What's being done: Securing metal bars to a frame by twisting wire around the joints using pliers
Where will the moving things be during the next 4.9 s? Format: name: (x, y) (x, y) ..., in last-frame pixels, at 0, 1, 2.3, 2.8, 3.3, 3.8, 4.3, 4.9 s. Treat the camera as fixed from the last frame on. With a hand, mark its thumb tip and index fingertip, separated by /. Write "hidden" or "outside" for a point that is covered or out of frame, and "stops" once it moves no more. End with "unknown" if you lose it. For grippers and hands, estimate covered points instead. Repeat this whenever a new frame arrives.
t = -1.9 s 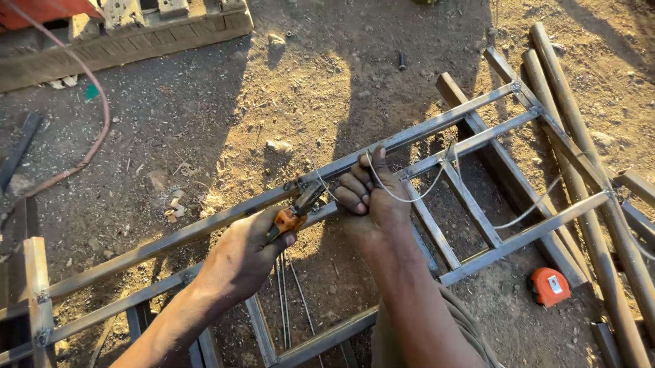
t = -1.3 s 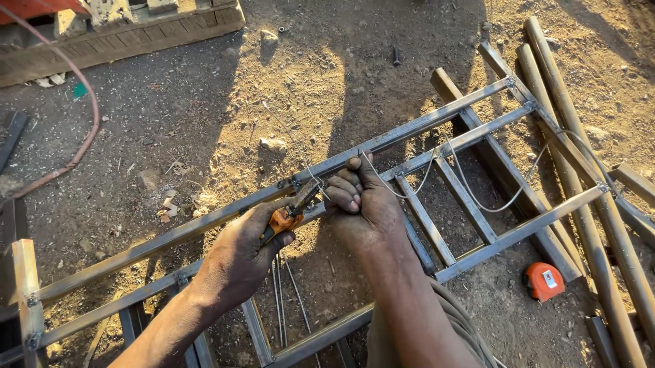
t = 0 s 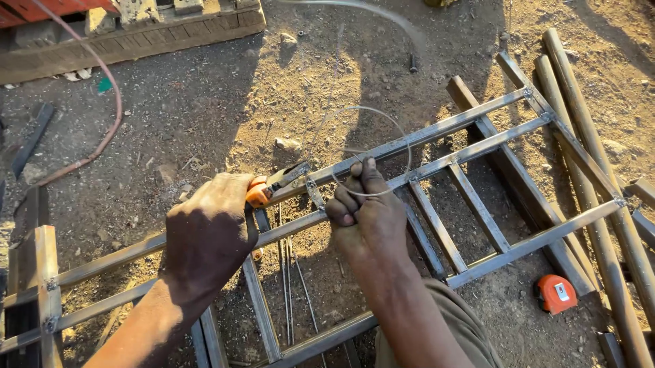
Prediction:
orange-handled pliers: (266, 187) (260, 185) (266, 194) (263, 186) (273, 191) (288, 206) (288, 207) (288, 196)
long thin metal wire: (374, 194) (389, 180) (383, 179) (379, 177) (379, 177) (385, 179) (386, 177) (388, 172)
left hand: (257, 191)/(257, 186) (268, 207)/(263, 210) (274, 211)/(267, 216) (271, 203)/(257, 189) (278, 207)/(273, 204) (301, 223)/(302, 215) (301, 221)/(301, 214) (281, 203)/(277, 194)
right hand: (375, 159)/(361, 166) (364, 155)/(360, 163) (360, 155)/(355, 165) (362, 164)/(358, 170) (362, 169)/(358, 174) (364, 163)/(358, 169) (367, 159)/(362, 166) (372, 172)/(371, 180)

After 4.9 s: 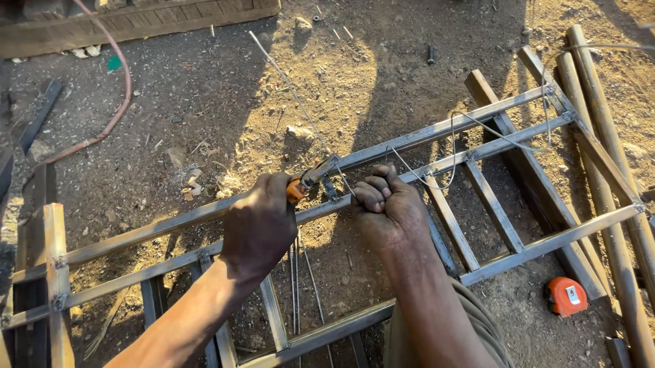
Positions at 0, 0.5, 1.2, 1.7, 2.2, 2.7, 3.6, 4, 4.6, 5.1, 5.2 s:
orange-handled pliers: (301, 186) (274, 183) (271, 211) (274, 203) (285, 215) (293, 216) (299, 185) (289, 194) (289, 213) stops
long thin metal wire: (404, 166) (382, 171) (384, 224) (391, 209) (409, 194) (422, 184) (407, 147) (428, 153) (435, 198) stops
left hand: (293, 192)/(289, 183) (276, 201)/(275, 198) (264, 237)/(271, 229) (280, 227)/(274, 228) (287, 242)/(278, 243) (299, 260)/(291, 250) (297, 202)/(295, 195) (286, 219)/(281, 238) (294, 248)/(288, 252) (298, 251)/(312, 239) (298, 253)/(301, 245)
right hand: (386, 165)/(385, 173) (391, 143)/(360, 146) (345, 219)/(336, 189) (367, 169)/(358, 173) (386, 159)/(380, 167) (394, 153)/(391, 161) (382, 146)/(376, 142) (407, 135)/(399, 141) (407, 158)/(402, 172) (410, 156)/(405, 171) (412, 156)/(405, 170)

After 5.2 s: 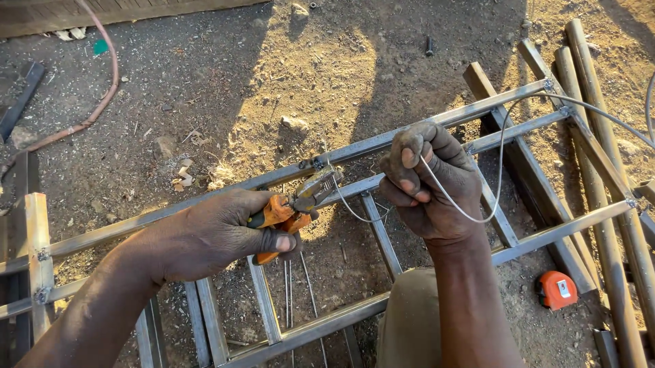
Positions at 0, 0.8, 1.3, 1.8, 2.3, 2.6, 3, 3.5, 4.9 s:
orange-handled pliers: (288, 206) (267, 166) (276, 166) (280, 180) (262, 165) (258, 163) (257, 159) (251, 163) (273, 178)
long thin metal wire: (440, 189) (414, 132) (409, 130) (421, 162) (397, 184) (402, 157) (398, 144) (384, 150) (397, 146)
left hand: (295, 246)/(297, 238) (259, 174)/(254, 162) (286, 189)/(274, 178) (290, 212)/(279, 218) (264, 186)/(263, 179) (260, 180)/(254, 173) (246, 173)/(248, 164) (247, 161)/(240, 158) (265, 179)/(261, 176)
right hand: (416, 147)/(408, 162) (389, 134)/(383, 134) (386, 137)/(377, 137) (400, 132)/(393, 136) (394, 136)/(386, 132) (383, 132)/(377, 133) (372, 142)/(365, 142) (366, 151)/(353, 149) (372, 155)/(361, 151)

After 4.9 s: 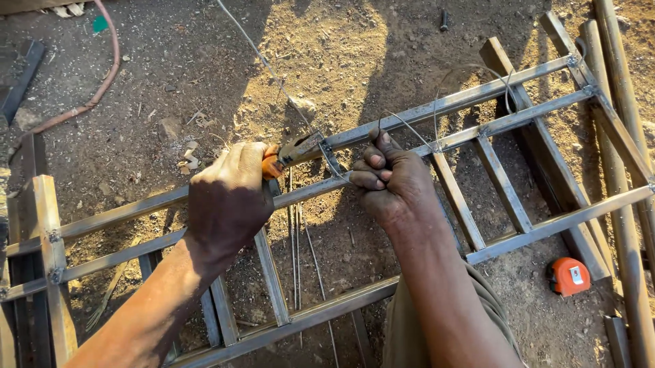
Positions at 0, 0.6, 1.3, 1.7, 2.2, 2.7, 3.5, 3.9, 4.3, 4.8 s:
orange-handled pliers: (278, 159) (279, 161) (261, 143) (256, 142) (271, 157) (304, 170) (312, 169) (313, 171) (312, 177) (282, 155)
long thin metal wire: (407, 126) (407, 144) (383, 180) (367, 184) (393, 145) (421, 107) (421, 100) (421, 100) (415, 98) (400, 100)
left hand: (270, 160)/(266, 157) (278, 185)/(278, 165) (264, 167)/(258, 164) (254, 157)/(250, 156) (266, 167)/(270, 170) (308, 189)/(306, 181) (318, 190)/(323, 160) (315, 191)/(322, 161) (318, 195)/(313, 194) (281, 157)/(273, 157)
right hand: (381, 136)/(370, 132) (399, 115)/(382, 113) (386, 114)/(372, 118) (373, 116)/(362, 118) (388, 118)/(374, 118) (411, 111)/(398, 108) (397, 118)/(389, 114) (397, 117)/(390, 114) (394, 123)/(389, 120) (388, 140)/(382, 135)

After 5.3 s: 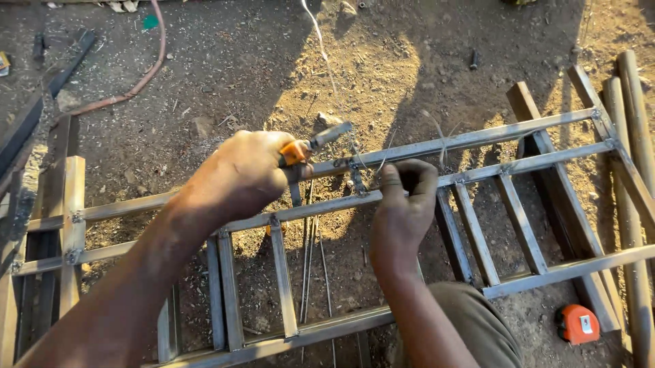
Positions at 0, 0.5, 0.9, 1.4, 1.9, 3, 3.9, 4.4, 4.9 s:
orange-handled pliers: (302, 149) (268, 137) (290, 139) (291, 171) (290, 169) (297, 156) (292, 161) (301, 177) (296, 174)
long thin metal wire: (381, 166) (324, 143) (344, 147) (339, 176) (345, 168) (354, 163) (342, 173) (345, 175) (339, 182)
left hand: (291, 163)/(292, 172) (279, 162)/(257, 179) (306, 171)/(287, 186) (291, 204)/(272, 205) (291, 203)/(283, 200) (291, 157)/(283, 162) (275, 175)/(276, 175) (279, 193)/(282, 189) (277, 189)/(283, 180)
right hand: (387, 165)/(392, 166) (320, 186)/(312, 171) (320, 184)/(307, 183) (337, 192)/(328, 194) (342, 187)/(336, 194) (348, 175)/(354, 184) (334, 184)/(339, 200) (336, 185)/(341, 196) (334, 193)/(339, 194)

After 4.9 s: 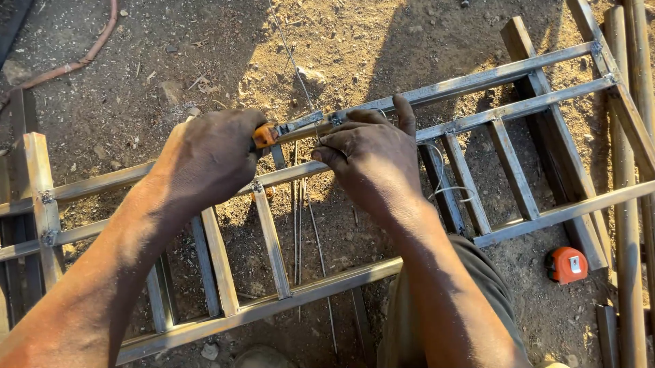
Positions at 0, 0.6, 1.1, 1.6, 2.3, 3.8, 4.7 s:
orange-handled pliers: (271, 133) (270, 126) (276, 131) (265, 122) (247, 117) (264, 138) (275, 149)
long thin metal wire: (318, 138) (317, 135) (316, 143) (307, 141) (303, 143) (307, 146) (319, 151)
left hand: (252, 150)/(259, 141) (261, 130)/(251, 125) (267, 133)/(254, 125) (259, 141)/(258, 135) (242, 121)/(237, 125) (243, 156)/(255, 149) (264, 167)/(272, 145)
right hand: (313, 150)/(319, 151) (317, 140)/(326, 153) (312, 147)/(319, 159) (309, 165)/(318, 179) (310, 160)/(324, 182) (308, 170)/(307, 171) (311, 165)/(315, 170)

